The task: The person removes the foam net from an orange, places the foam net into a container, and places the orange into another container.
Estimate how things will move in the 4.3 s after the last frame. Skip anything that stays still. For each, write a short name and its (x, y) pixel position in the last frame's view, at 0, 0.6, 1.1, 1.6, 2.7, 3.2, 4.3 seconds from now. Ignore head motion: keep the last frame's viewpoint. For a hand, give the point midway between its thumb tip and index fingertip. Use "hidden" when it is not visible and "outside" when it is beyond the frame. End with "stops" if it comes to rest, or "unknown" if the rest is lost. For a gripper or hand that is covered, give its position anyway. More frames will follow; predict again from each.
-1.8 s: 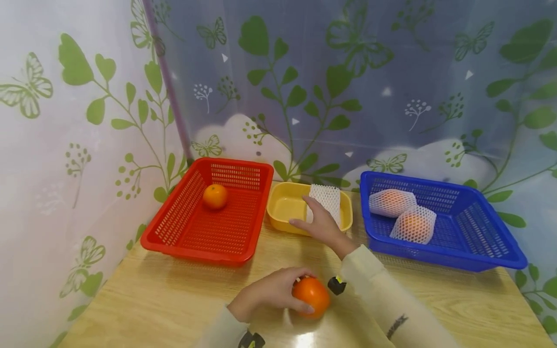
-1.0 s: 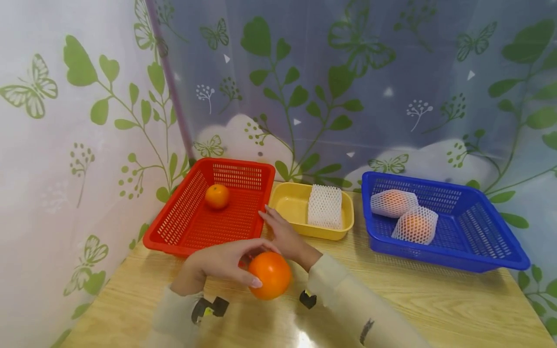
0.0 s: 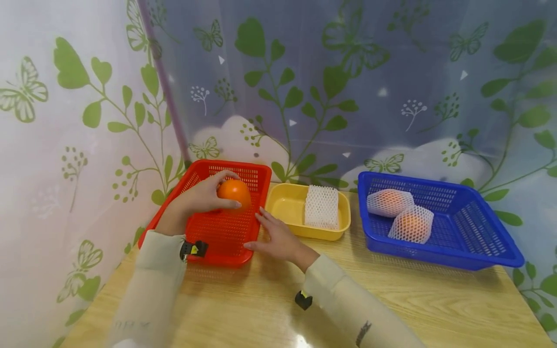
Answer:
orange: (234, 195) (237, 183) (244, 192) (245, 200) (245, 205) stops
left hand: (242, 193) (243, 181) (250, 186) (250, 195) (254, 191) (265, 186) (323, 198)

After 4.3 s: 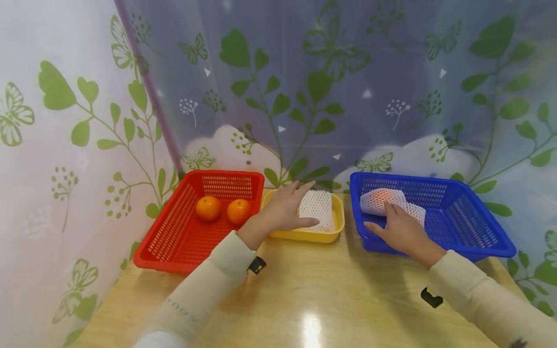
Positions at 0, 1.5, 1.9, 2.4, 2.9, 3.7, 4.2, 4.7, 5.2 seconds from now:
orange: hidden (402, 223) (403, 223) (409, 222) (403, 216) (375, 209) (347, 214) (331, 229) (319, 254)
white foam net: (414, 213) (399, 222) (400, 222) (405, 220) (402, 218) (373, 210) (344, 217) (330, 230) (317, 255)
left hand: (314, 201) (362, 225) (361, 226) (360, 226) (359, 224) (351, 197) (337, 206) (322, 222) (315, 248)
right hand: (370, 212) (398, 217) (399, 218) (402, 216) (401, 204) (371, 203) (345, 213) (337, 223) (324, 248)

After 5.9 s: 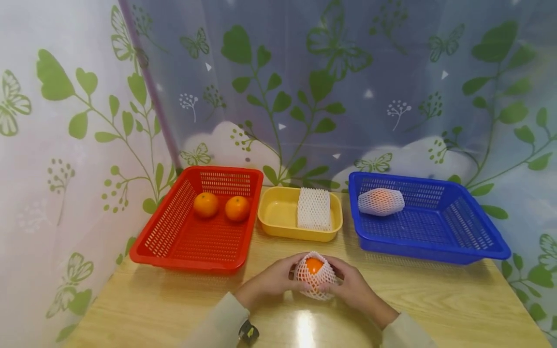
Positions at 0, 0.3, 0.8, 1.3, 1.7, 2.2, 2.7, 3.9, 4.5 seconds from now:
right hand: (316, 265) (317, 259) (315, 257) (318, 255) (317, 253) (313, 255) (314, 259) (317, 255) (313, 255)

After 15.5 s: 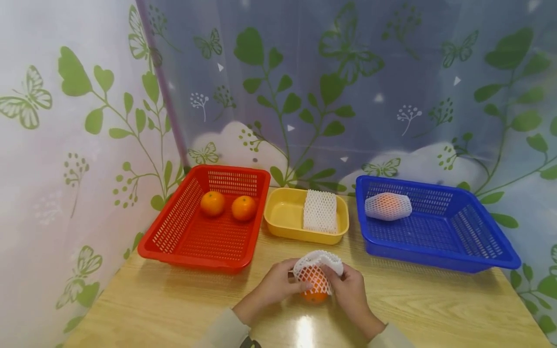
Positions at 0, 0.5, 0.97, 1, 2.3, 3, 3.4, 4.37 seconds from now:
white foam net: (318, 270) (318, 268) (320, 266) (320, 266) (323, 255) (325, 215) (318, 206) (318, 209)
right hand: (321, 260) (321, 259) (321, 263) (321, 263) (326, 250) (324, 219) (323, 206) (317, 212)

